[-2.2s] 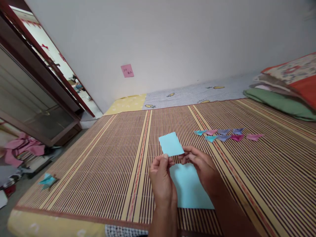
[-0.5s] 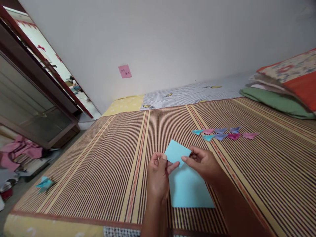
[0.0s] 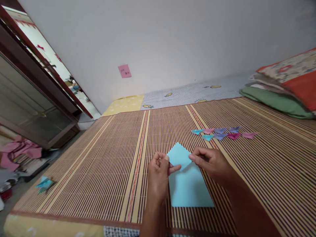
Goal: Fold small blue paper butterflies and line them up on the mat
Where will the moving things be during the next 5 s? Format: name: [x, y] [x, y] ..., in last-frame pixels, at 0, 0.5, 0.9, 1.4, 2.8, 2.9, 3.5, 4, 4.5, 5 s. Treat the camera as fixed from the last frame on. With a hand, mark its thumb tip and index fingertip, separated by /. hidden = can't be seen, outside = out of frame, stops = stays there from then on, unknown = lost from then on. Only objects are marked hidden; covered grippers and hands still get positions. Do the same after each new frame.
folded light blue paper: [179, 157] [184, 159] [183, 161] [185, 163] [185, 162] [185, 162] [181, 161] [174, 160] [165, 158] [175, 153]
left hand: [169, 153]/[167, 160] [176, 155]/[174, 163] [181, 157]/[175, 162] [179, 158]/[179, 162] [177, 156]/[180, 162] [177, 156]/[179, 163] [169, 155]/[172, 163] [160, 155]/[164, 161] [152, 154]/[155, 159] [169, 154]/[168, 155]
right hand: [189, 155]/[197, 164] [183, 156]/[185, 160] [186, 150]/[190, 159] [188, 148]/[191, 157] [189, 149]/[191, 156] [188, 148]/[192, 157] [189, 145]/[190, 154] [169, 169]/[178, 176] [186, 155]/[193, 166] [176, 160]/[183, 170]

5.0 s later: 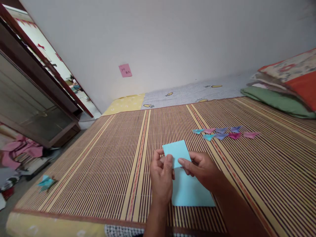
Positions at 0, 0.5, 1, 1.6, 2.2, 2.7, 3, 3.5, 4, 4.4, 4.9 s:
folded light blue paper: [177, 153] [180, 151] [180, 151] [183, 146] [177, 148] [182, 147] [179, 148] [179, 154] [166, 150] [167, 150] [166, 146]
left hand: [170, 153]/[169, 154] [181, 159]/[182, 166] [183, 160]/[184, 168] [178, 157]/[180, 168] [181, 159]/[182, 165] [168, 152]/[179, 159] [171, 153]/[179, 161] [183, 158]/[187, 169] [169, 152]/[169, 159] [169, 152]/[169, 160] [168, 151]/[170, 152]
right hand: [178, 159]/[184, 170] [182, 159]/[188, 170] [190, 154]/[199, 164] [188, 152]/[191, 159] [191, 147]/[193, 155] [191, 147]/[191, 155] [188, 148]/[190, 157] [188, 150]/[182, 150] [187, 157]/[175, 154] [186, 160]/[176, 160] [181, 158]/[179, 162]

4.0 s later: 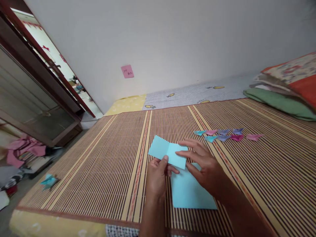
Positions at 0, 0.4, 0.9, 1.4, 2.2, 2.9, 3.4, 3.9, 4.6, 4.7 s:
folded light blue paper: [168, 151] [168, 151] [168, 147] [171, 148] [173, 148] [173, 150] [173, 150] [176, 153] [171, 150] [172, 150]
left hand: [171, 154]/[171, 160] [170, 154]/[170, 161] [169, 152]/[172, 153] [171, 152]/[174, 152] [177, 154]/[178, 154] [181, 156]/[180, 154] [181, 156]/[179, 154] [183, 157]/[182, 155] [179, 155]/[177, 154] [179, 155]/[177, 154]
right hand: [189, 158]/[177, 155] [187, 161]/[177, 161] [183, 159]/[181, 164] [186, 155]/[190, 163] [188, 152]/[192, 160] [188, 152]/[193, 160] [187, 153]/[193, 161] [188, 152]/[188, 156] [189, 153]/[194, 159] [188, 153]/[192, 161]

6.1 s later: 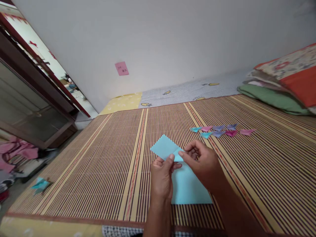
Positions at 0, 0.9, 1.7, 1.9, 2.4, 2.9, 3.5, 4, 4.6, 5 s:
folded light blue paper: [168, 149] [174, 146] [167, 154] [165, 154] [162, 155] [161, 155] [159, 152] [161, 152] [162, 150] [158, 149]
left hand: [176, 154]/[174, 152] [179, 153]/[182, 154] [173, 154]/[171, 156] [171, 153]/[170, 155] [169, 153]/[167, 153] [167, 153]/[167, 156] [166, 152]/[160, 150] [169, 153]/[166, 155] [168, 151]/[164, 150] [164, 150]/[160, 148]
right hand: [180, 151]/[186, 153] [186, 145]/[188, 152] [177, 154]/[182, 154] [172, 158]/[175, 158] [177, 152]/[179, 156] [180, 149]/[178, 150] [182, 148]/[182, 150] [181, 153]/[182, 155] [178, 157]/[185, 163] [179, 156]/[180, 161]

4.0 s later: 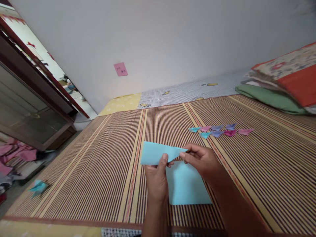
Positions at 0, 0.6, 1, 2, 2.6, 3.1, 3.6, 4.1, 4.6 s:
folded light blue paper: [159, 153] [161, 150] [157, 150] [169, 147] [172, 148] [166, 154] [162, 152] [159, 150] [155, 149]
left hand: [168, 154]/[165, 156] [167, 152]/[163, 151] [163, 150]/[159, 149] [180, 157]/[178, 160] [170, 155]/[168, 162] [176, 158]/[174, 158] [169, 154]/[166, 154] [164, 151]/[160, 151] [161, 151]/[157, 150]
right hand: [180, 154]/[181, 156] [177, 158]/[184, 163] [178, 157]/[179, 162] [180, 149]/[183, 156] [182, 149]/[186, 157] [179, 153]/[182, 159] [172, 159]/[177, 163] [178, 152]/[178, 159] [183, 148]/[182, 151]

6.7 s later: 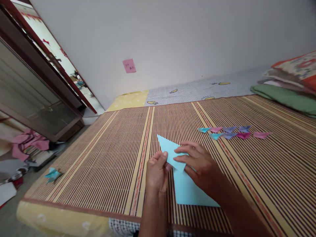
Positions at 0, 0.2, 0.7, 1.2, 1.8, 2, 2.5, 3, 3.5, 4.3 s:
folded light blue paper: [171, 151] [171, 149] [178, 147] [179, 149] [180, 150] [180, 150] [180, 151] [180, 151] [182, 153] [188, 149]
left hand: [170, 151]/[168, 153] [172, 151]/[169, 152] [177, 151]/[176, 152] [182, 152]/[178, 153] [184, 154]/[181, 154] [184, 155]/[181, 155] [186, 156]/[183, 158] [184, 156]/[182, 157] [187, 158]/[186, 161] [195, 161]/[192, 161]
right hand: [187, 160]/[175, 161] [179, 160]/[177, 163] [187, 151]/[189, 158] [187, 151]/[191, 158] [189, 150]/[193, 159] [190, 150]/[194, 159] [190, 150]/[193, 158] [189, 150]/[190, 150] [190, 153]/[188, 155] [195, 148]/[196, 154]

